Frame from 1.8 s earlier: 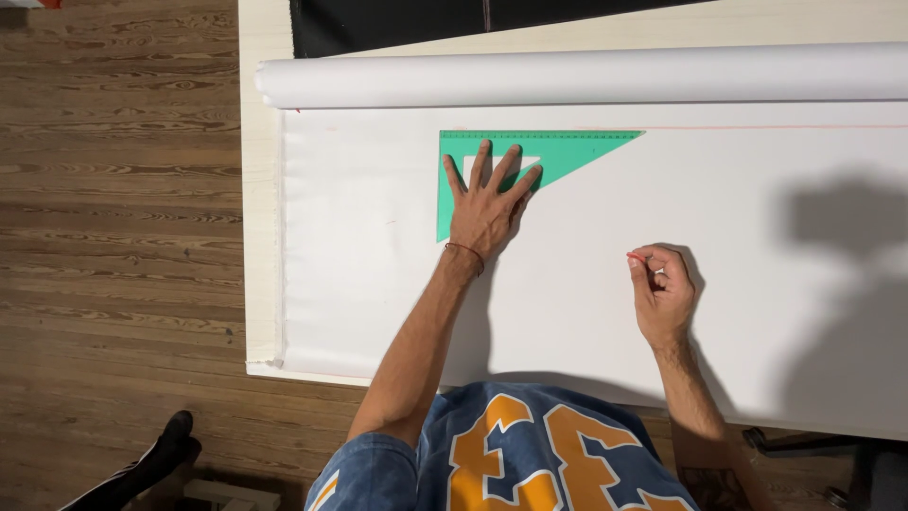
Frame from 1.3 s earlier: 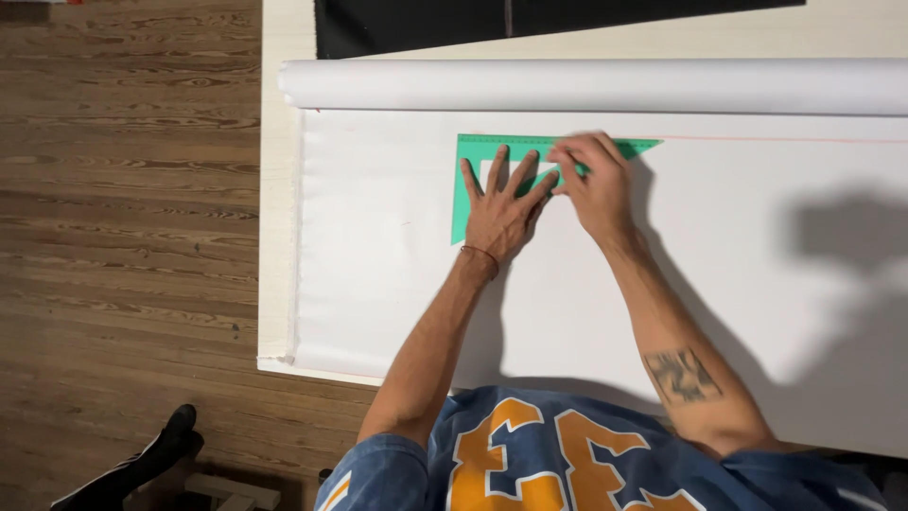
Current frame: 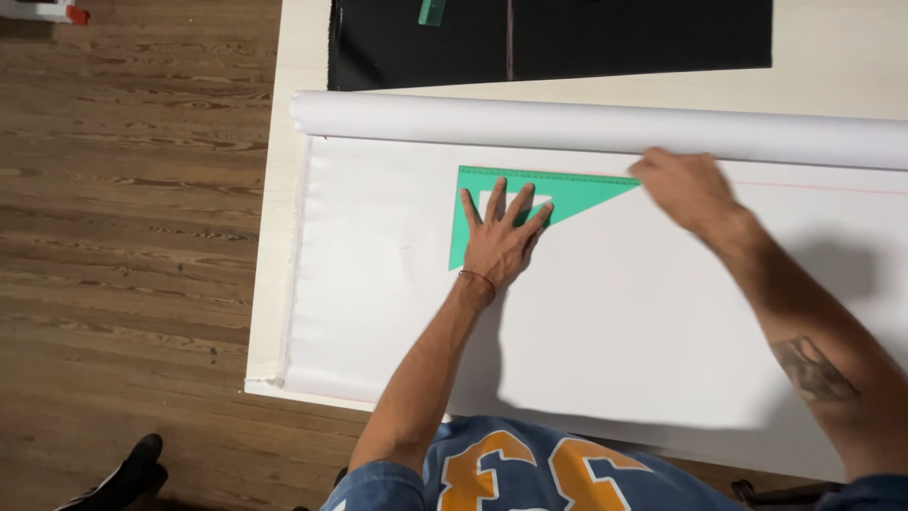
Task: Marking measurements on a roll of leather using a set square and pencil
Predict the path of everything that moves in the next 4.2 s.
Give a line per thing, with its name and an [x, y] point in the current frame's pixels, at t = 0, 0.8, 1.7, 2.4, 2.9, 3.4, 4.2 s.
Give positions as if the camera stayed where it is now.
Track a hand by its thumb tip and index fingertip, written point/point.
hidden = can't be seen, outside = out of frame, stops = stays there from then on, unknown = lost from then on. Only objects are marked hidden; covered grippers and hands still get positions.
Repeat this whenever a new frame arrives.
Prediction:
green triangular set square: [518, 204] [384, 228] [378, 196] stops
small red tailor's chalk: [633, 170] [648, 315] [526, 293] [516, 288] [426, 254] [360, 158] hidden
left hand: [542, 228]/[551, 208] [410, 250]/[412, 226] [401, 218]/[408, 195] [405, 220]/[415, 198] [405, 219]/[415, 197] [407, 223]/[413, 205] [406, 217]/[414, 197]
right hand: [650, 177]/[641, 181] [654, 320]/[653, 312] [533, 297]/[525, 292] [521, 292]/[517, 281] [432, 257]/[423, 245] [367, 162]/[357, 158] [499, 170]/[490, 171]

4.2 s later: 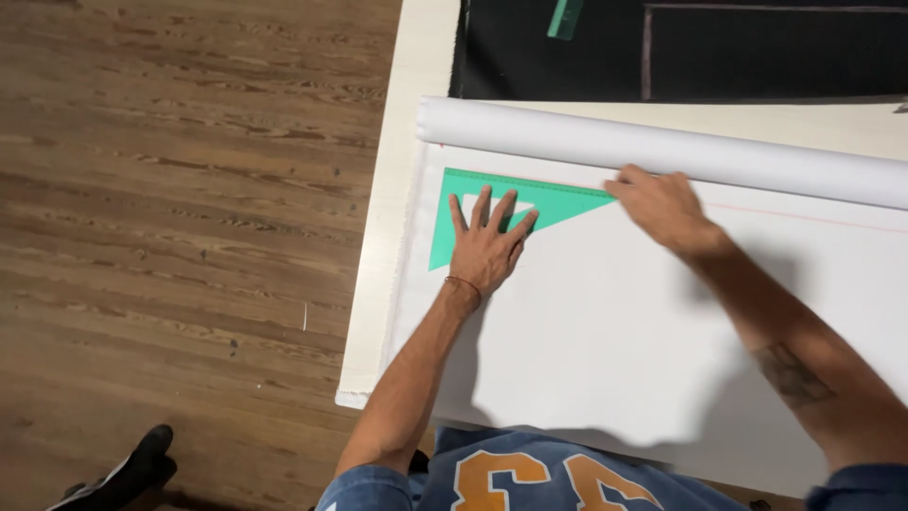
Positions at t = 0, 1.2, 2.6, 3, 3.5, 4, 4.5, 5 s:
green triangular set square: [498, 212] [467, 207] [486, 245] [566, 358] [610, 360] [617, 361] stops
small red tailor's chalk: hidden [512, 173] [624, 212] [716, 330] [756, 381] [756, 412] [767, 410] [767, 410]
left hand: [524, 237]/[534, 216] [494, 233]/[507, 210] [502, 273]/[514, 246] [584, 396]/[599, 366] [690, 433]/[702, 407] [674, 487]/[677, 464] outside [563, 417]/[526, 357]
right hand: [626, 196]/[613, 195] [512, 176]/[503, 171] [615, 216]/[625, 201] [727, 342]/[733, 334] [779, 401]/[785, 387] [771, 441]/[793, 432] [648, 472]/[643, 463] [657, 494]/[642, 476]

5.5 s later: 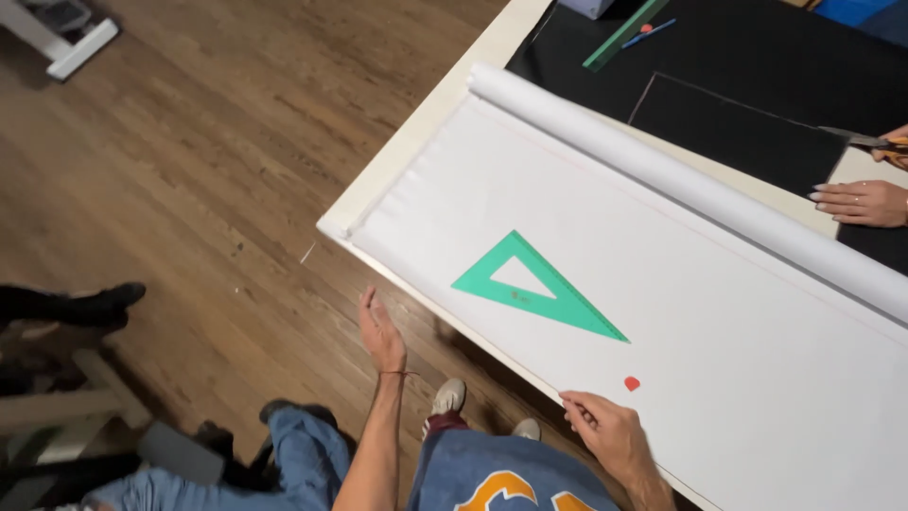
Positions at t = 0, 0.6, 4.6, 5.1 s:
left hand: [374, 303]/[373, 287] [382, 397]/[383, 407] [582, 420]/[595, 435] [600, 418]/[603, 415]
right hand: [567, 410]/[562, 398] [550, 407]/[542, 396] unknown

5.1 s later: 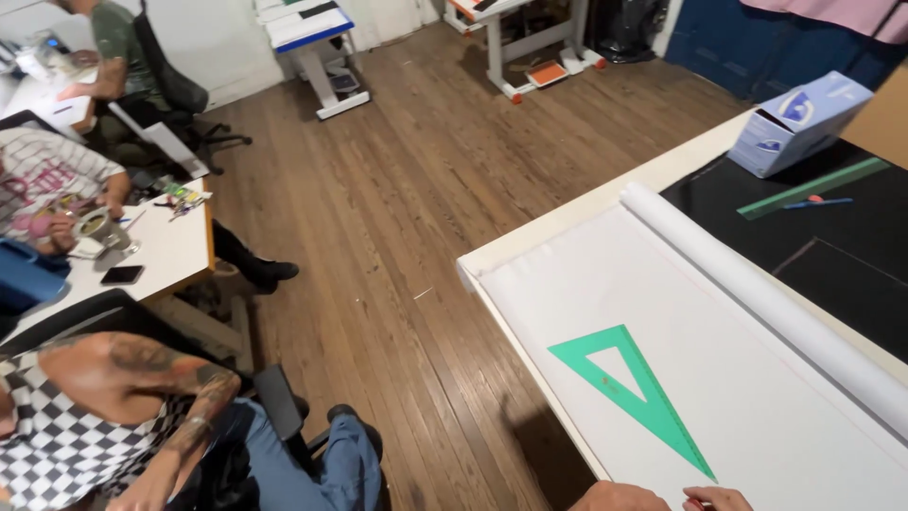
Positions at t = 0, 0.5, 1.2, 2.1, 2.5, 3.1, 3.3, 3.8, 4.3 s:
green triangular set square: [630, 383] [630, 383] [632, 389] outside outside outside outside outside outside
left hand: [657, 510]/outside [662, 508]/[660, 502] [628, 432]/[645, 420] outside outside outside outside outside outside

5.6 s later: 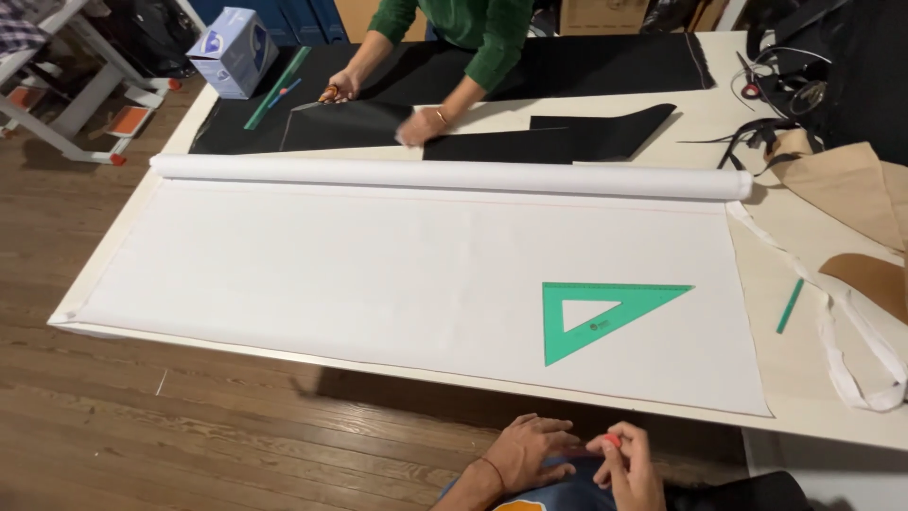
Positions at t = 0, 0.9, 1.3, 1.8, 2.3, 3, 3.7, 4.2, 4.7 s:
green triangular set square: [594, 312] [610, 304] [663, 284] [666, 274] [656, 263] [652, 262] stops
small red tailor's chalk: [611, 441] [715, 409] [777, 342] [734, 301] [727, 284] [721, 280] stops
left hand: [573, 470]/[579, 440] [606, 342]/[618, 321] [659, 322]/[672, 299] [673, 309]/[674, 285] [649, 306]/[659, 286] [640, 305]/[653, 283] stops
right hand: [608, 441]/[608, 432] [716, 414]/[707, 409] [773, 345]/[769, 340] [729, 300]/[731, 299] [722, 281]/[725, 282] [715, 280]/[718, 283] stops

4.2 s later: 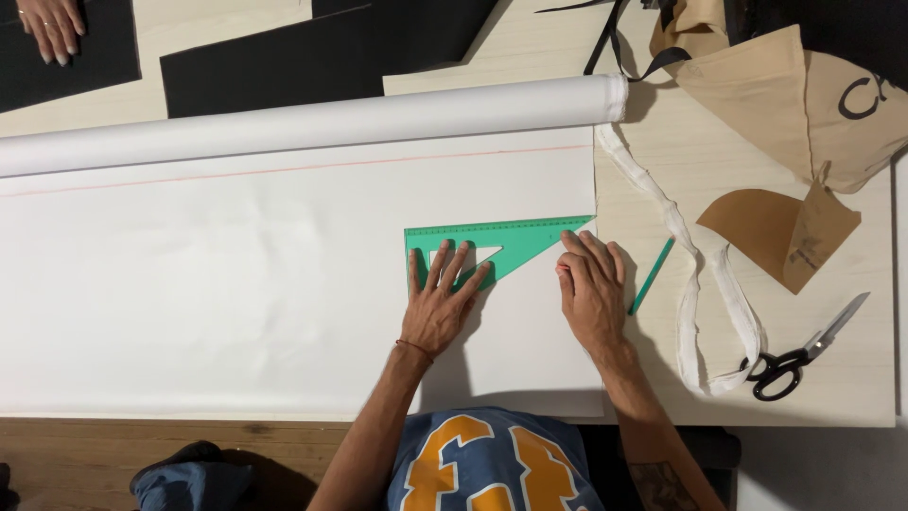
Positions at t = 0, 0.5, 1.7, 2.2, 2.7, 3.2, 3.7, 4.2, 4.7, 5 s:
green triangular set square: [470, 260] [468, 259] [552, 236] [556, 234] [557, 236] [554, 236] [552, 235] [546, 238] stops
small red tailor's chalk: [560, 268] [561, 267] [574, 271] [580, 260] [582, 259] [581, 261] [568, 232] [495, 197] stops
left hand: [476, 294]/[489, 265] [475, 291]/[488, 263] [547, 275]/[569, 241] [538, 285]/[542, 241] [541, 289]/[540, 241] [538, 291]/[539, 242] [536, 289]/[537, 241] [534, 289]/[531, 242] stops
right hand: [556, 266]/[561, 267] [556, 266]/[562, 266] [569, 271]/[572, 264] [575, 258]/[577, 258] [577, 258]/[579, 258] [577, 258]/[579, 256] [562, 234]/[564, 227] [498, 203]/[493, 195] stops

